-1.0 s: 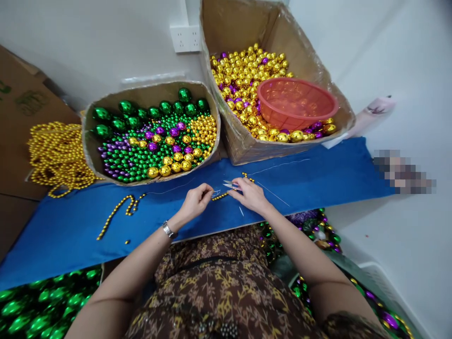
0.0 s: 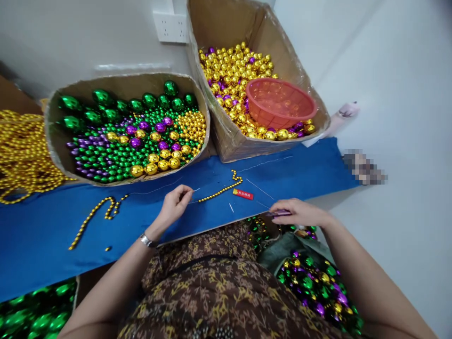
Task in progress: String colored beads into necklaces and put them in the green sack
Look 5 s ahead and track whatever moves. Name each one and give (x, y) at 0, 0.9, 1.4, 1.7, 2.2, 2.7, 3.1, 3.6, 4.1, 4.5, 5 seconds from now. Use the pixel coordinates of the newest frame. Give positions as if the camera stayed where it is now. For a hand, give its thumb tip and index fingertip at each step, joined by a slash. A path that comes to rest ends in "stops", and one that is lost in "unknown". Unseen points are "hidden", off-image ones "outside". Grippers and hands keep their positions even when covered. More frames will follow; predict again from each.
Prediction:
pink thread snips: (278, 214) (261, 197) stops
long beading needle: (261, 190) (261, 190) (255, 184) (227, 193) (196, 207) (197, 212) (198, 212) (200, 214) (199, 220) (231, 121) outside
gold bead strand with thread: (230, 187) (214, 182) (217, 183) (216, 184) (214, 184) (215, 185) (215, 184) (215, 184) (214, 184) (218, 183) (241, 170)
left hand: (191, 191)/(190, 194) (187, 183)/(186, 184) (193, 190)/(191, 192) (192, 193)/(191, 194) (190, 197)/(189, 196) (190, 197)/(190, 196) (190, 197)/(190, 195) (191, 196)/(191, 196) (189, 194)/(188, 198) (181, 185)/(180, 191) (196, 181)/(197, 185)
right hand: (272, 217)/(272, 216) (262, 194)/(262, 189) (266, 191)/(263, 191) (233, 191)/(238, 189) (205, 200)/(206, 201) (204, 203)/(202, 203) (204, 203)/(202, 204) (202, 204)/(200, 206) (196, 208)/(192, 209) (214, 144)/(213, 145) (277, 3)/(235, 25)

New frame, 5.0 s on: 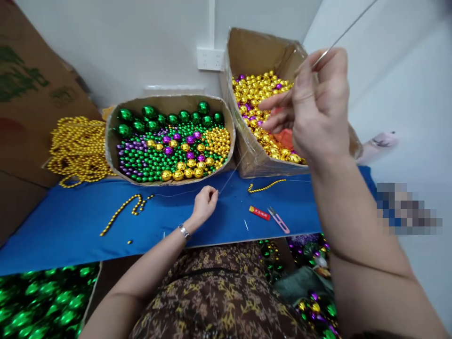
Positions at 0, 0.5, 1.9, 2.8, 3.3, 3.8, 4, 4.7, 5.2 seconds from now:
long beading needle: (339, 40) (228, 176) (231, 177) (221, 184) (226, 180) (226, 180) (227, 180) (222, 181) (221, 182)
small green bead: hidden hidden hidden (202, 163) (231, 188) (232, 187) (233, 187) (229, 188) (226, 189)
left hand: (215, 191)/(215, 196) (203, 196)/(205, 197) (216, 154)/(219, 155) (202, 162)/(205, 160) (200, 153)/(201, 150) (202, 158)/(204, 158) (205, 156)/(209, 156) (206, 156)/(207, 150) (209, 163)/(210, 157)
right hand: (322, 65)/(281, 75) (231, 187)/(226, 183) (235, 190)/(230, 189) (233, 195)/(228, 191) (235, 192)/(231, 191) (236, 192)/(232, 191) (236, 192)/(232, 190) (233, 194)/(229, 193) (231, 194)/(227, 193)

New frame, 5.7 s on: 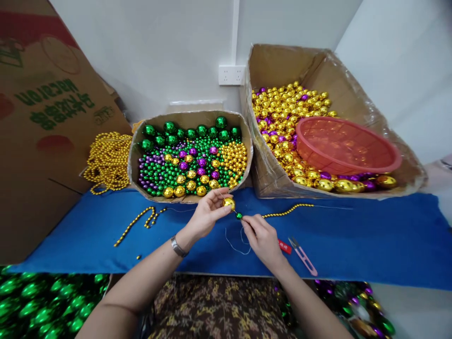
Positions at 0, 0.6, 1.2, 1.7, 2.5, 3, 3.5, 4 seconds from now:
long beading needle: (235, 212) (235, 201) (233, 202) (233, 201) (220, 205) (218, 208) (229, 211) (230, 208)
large gold bead: (229, 204) (239, 208) (236, 209) (236, 208) (225, 211) (224, 214) (237, 225) (232, 229)
small purple bead: hidden hidden hidden hidden (203, 191) (209, 201) (236, 221) (229, 236)
left hand: (232, 208)/(229, 190) (170, 166)/(169, 163) (161, 178)/(162, 174) (164, 173)/(165, 166) (203, 189)/(206, 185) (211, 202)/(210, 196) (220, 211)/(221, 210) (192, 151)/(194, 155)
right hand: (244, 222)/(239, 220) (249, 223)/(245, 219) (247, 222)/(243, 220) (247, 222)/(242, 221) (242, 227)/(236, 224) (243, 228)/(237, 224) (241, 222)/(234, 212) (236, 219)/(229, 217)

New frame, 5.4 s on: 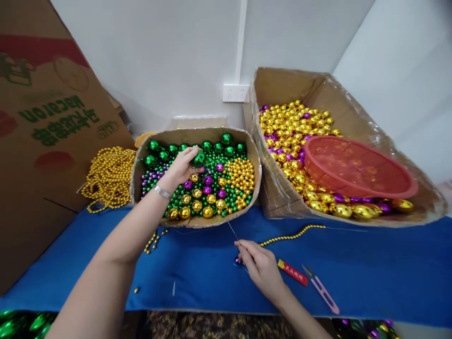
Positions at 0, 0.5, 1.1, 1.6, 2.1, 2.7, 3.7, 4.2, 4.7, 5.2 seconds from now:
long beading needle: (234, 234) (225, 235) (226, 241) (229, 251) (229, 232) (234, 228) (226, 233) (223, 236) (229, 252) (226, 239)
large green bead: (198, 158) (197, 206) (199, 222) (216, 242) (237, 242) (243, 240) (235, 244) (232, 246) (225, 263) (232, 267)
small gold bead: hidden hidden hidden hidden hidden hidden (210, 222) (214, 234) (222, 260) hidden
left hand: (199, 149)/(202, 150) (188, 196)/(203, 192) (198, 223)/(201, 205) (219, 250)/(218, 225) (226, 210)/(230, 205) (238, 204)/(243, 199) (209, 220)/(215, 214) (214, 230)/(219, 224) (218, 253)/(219, 251) (238, 276)/(240, 250)
right hand: (242, 248)/(234, 243) (239, 254)/(232, 247) (240, 259)/(233, 253) (237, 260)/(231, 257) (248, 258)/(241, 257) (254, 257)/(248, 257) (248, 261)/(242, 261) (247, 262)/(241, 259) (241, 262)/(235, 253) (232, 258)/(224, 252)

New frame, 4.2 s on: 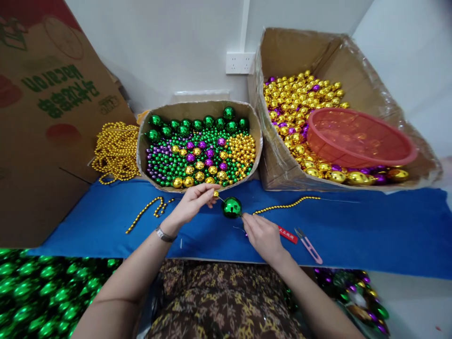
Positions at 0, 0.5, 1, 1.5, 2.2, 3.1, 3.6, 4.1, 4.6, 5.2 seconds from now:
long beading needle: (224, 201) (229, 212) (226, 202) (407, 224) (270, 192) (272, 195) (253, 193) (240, 198) (233, 202) (236, 209)
large green bead: (232, 208) (225, 220) (231, 225) (233, 201) (232, 208) stops
small gold bead: (215, 194) (223, 217) hidden hidden (231, 219) stops
large purple bead: hidden hidden hidden hidden hidden hidden hidden (214, 175) (211, 185) (219, 197)
left hand: (215, 191)/(220, 188) (218, 210)/(220, 209) (236, 232)/(238, 212) (239, 211)/(239, 192) (206, 181)/(211, 170) (202, 167)/(205, 163) (220, 162)/(213, 159) (213, 168)/(218, 164) (212, 182)/(214, 176) (224, 200)/(220, 188)
right hand: (244, 220)/(240, 219) (239, 221)/(234, 214) (231, 215)/(224, 212) (385, 223)/(366, 229) (264, 213)/(255, 214) (268, 211)/(257, 211) (256, 213)/(244, 205) (254, 218)/(244, 210) (251, 220)/(243, 213) (248, 222)/(241, 216)

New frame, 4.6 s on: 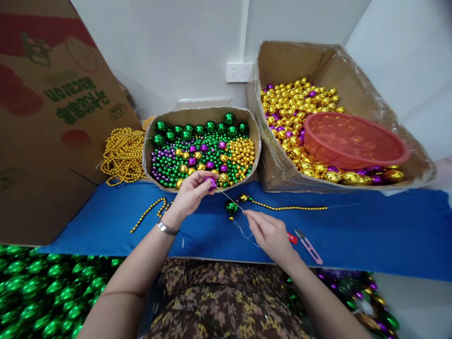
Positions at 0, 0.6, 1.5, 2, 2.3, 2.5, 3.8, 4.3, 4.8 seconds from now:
long beading needle: (232, 201) (236, 208) (235, 211) (237, 212) (236, 212) (236, 213) (235, 214) (235, 215) (233, 202)
large purple bead: (211, 184) (219, 195) (219, 199) (220, 200) (220, 200) (220, 201) (219, 202) (219, 204) (241, 210)
left hand: (213, 181)/(214, 176) (224, 198)/(221, 187) (223, 204)/(222, 188) (222, 203)/(223, 190) (220, 203)/(223, 191) (220, 203)/(223, 190) (218, 206)/(223, 192) (219, 206)/(222, 192) (218, 186)/(224, 181)
right hand: (250, 218)/(242, 212) (247, 220)/(241, 215) (245, 221)/(238, 221) (248, 222)/(241, 220) (247, 223)/(240, 222) (247, 223)/(240, 221) (247, 223)/(240, 223) (247, 225)/(239, 225) (250, 219)/(242, 218)

